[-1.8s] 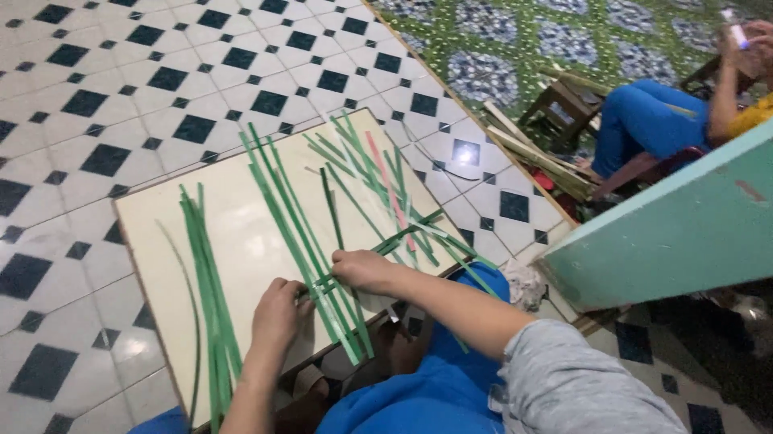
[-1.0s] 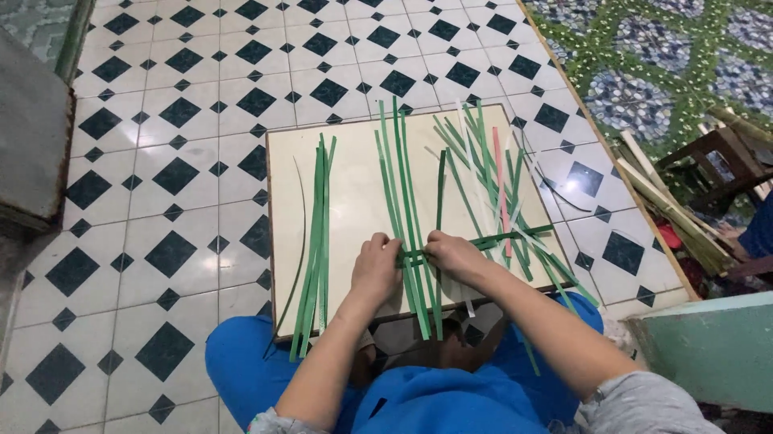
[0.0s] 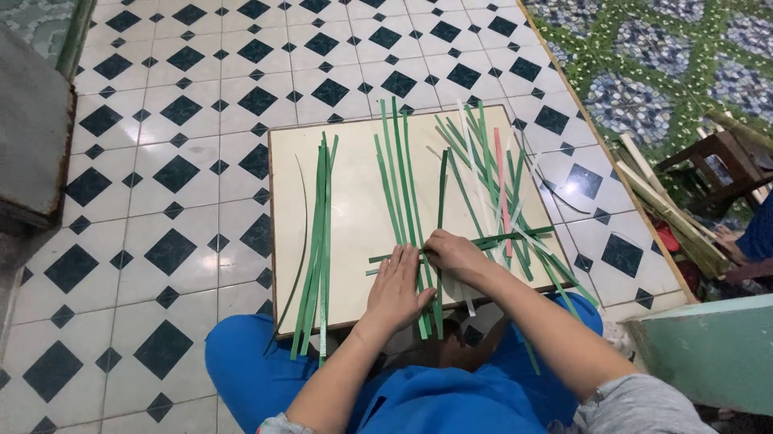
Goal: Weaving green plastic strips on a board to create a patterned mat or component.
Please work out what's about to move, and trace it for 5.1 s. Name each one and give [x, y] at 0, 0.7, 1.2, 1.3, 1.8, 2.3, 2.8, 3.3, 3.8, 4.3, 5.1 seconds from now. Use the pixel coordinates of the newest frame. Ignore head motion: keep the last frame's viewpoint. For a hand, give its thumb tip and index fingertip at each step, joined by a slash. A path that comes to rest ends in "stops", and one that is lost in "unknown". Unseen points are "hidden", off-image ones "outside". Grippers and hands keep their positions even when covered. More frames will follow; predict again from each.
left hand: [436, 288]/[419, 252] [420, 288]/[416, 259] [420, 289]/[416, 258] [420, 289]/[416, 257] [415, 296]/[410, 248] [414, 296]/[417, 251] [426, 290]/[417, 249] [403, 264]/[402, 245] [391, 244]/[390, 229] [408, 247]/[401, 227] [427, 283]/[406, 234]
right hand: [429, 257]/[426, 251] [428, 259]/[423, 249] [421, 266]/[417, 250] stops

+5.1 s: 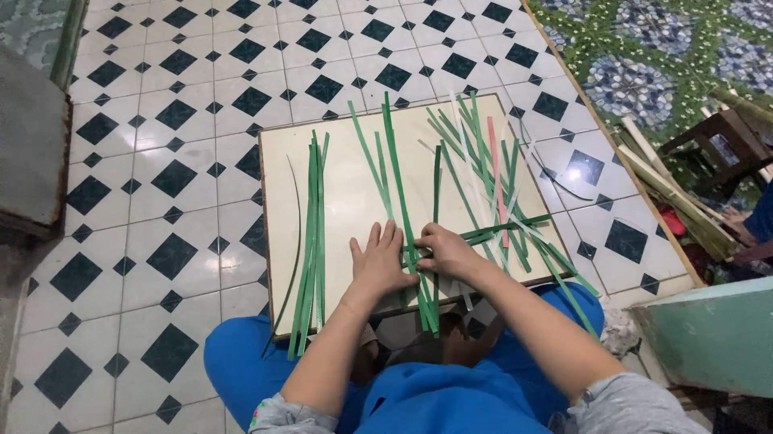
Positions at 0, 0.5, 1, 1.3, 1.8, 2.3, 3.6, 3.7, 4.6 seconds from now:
left hand: [422, 278]/[400, 230] [411, 276]/[400, 231] [408, 286]/[396, 241] [398, 286]/[393, 239] [414, 294]/[394, 235] [411, 298]/[401, 238] [419, 293]/[408, 241] stops

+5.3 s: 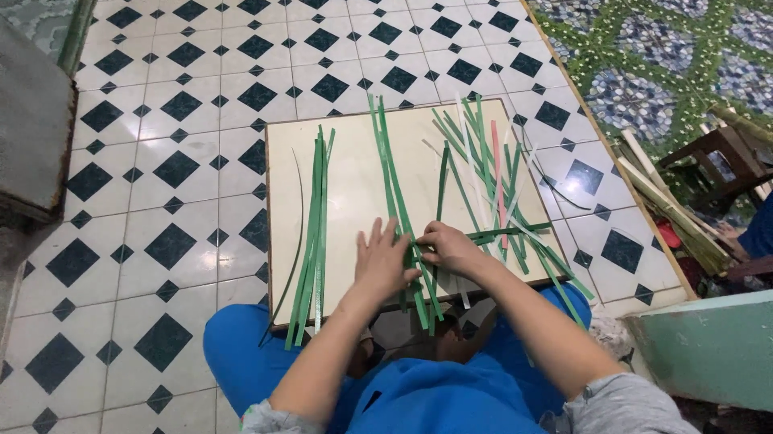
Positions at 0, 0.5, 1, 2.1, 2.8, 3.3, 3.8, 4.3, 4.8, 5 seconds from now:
left hand: [420, 275]/[409, 237] [445, 315]/[431, 270] [441, 308]/[431, 265] stops
right hand: [423, 257]/[418, 243] [423, 256]/[418, 242] [446, 199]/[449, 192] [379, 205]/[389, 210] [376, 208]/[378, 205] [404, 213]/[410, 206] [403, 220]/[404, 205] [401, 223]/[395, 206] [401, 228]/[397, 215] [400, 227]/[397, 214]

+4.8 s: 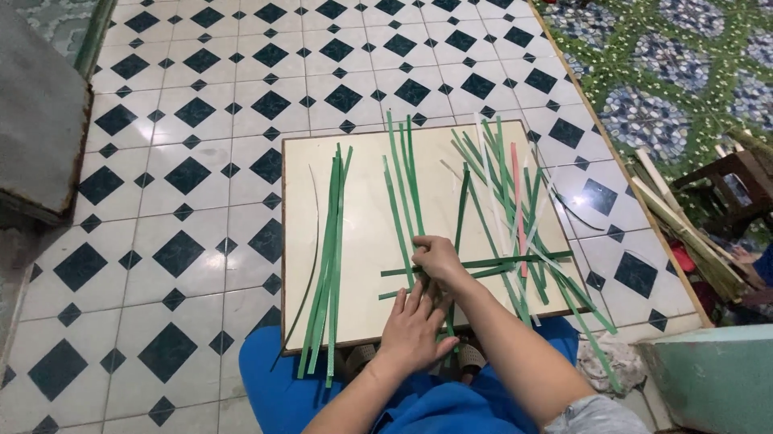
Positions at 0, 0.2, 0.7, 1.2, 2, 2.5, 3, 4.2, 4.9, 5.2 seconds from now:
dark green plastic strip: [457, 246] [457, 246] [457, 246] [457, 246] [450, 256] [438, 253] stops
right hand: [418, 254]/[414, 239] [417, 253]/[414, 238] [430, 246]/[429, 244] [433, 248]/[431, 238] [448, 234]/[453, 220] [435, 231]/[435, 211] [458, 261]/[459, 245] [548, 264]/[546, 257] [507, 263]/[507, 258] [485, 241]/[487, 247]

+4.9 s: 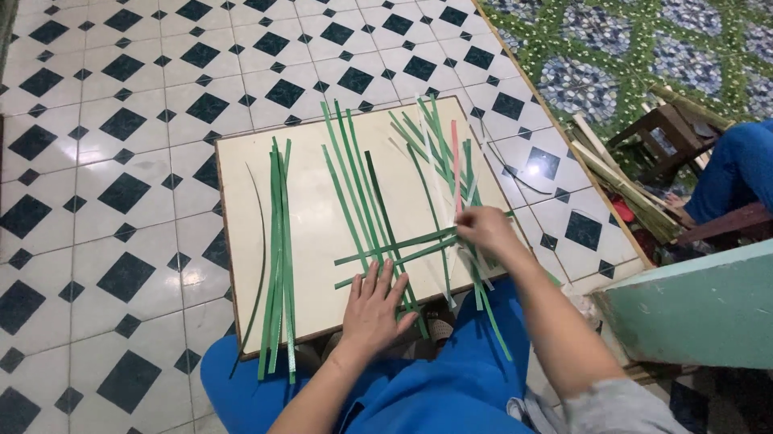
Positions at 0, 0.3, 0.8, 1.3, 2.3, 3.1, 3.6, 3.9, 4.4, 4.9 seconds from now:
long green plastic strip: [436, 223] [433, 219] [483, 116] [399, 217] [399, 222] [442, 270] [422, 248] [447, 174] [430, 220] [400, 257]
right hand: [454, 234]/[454, 230] [433, 217]/[436, 222] [485, 127]/[483, 123] [403, 224]/[398, 214] [391, 217]/[395, 224] [440, 252]/[439, 240] [434, 241]/[430, 240] [456, 176]/[462, 162] [440, 216]/[444, 210] [435, 251]/[430, 262]

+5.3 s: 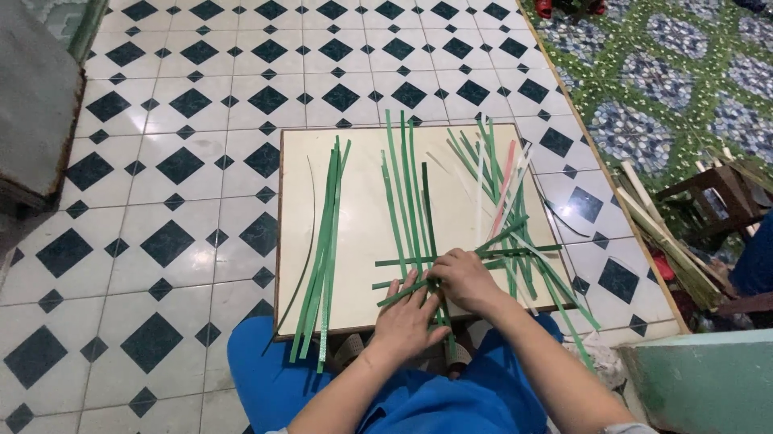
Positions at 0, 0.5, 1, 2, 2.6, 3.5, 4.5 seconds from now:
long green plastic strip: [459, 262] [506, 228] [556, 226] [485, 207] [537, 221] [523, 253] [525, 238]
right hand: [445, 282]/[427, 273] [449, 244]/[441, 232] [493, 238]/[483, 238] [451, 242]/[456, 246] [456, 232]/[461, 247] [441, 251]/[443, 251] [439, 209]/[421, 203]

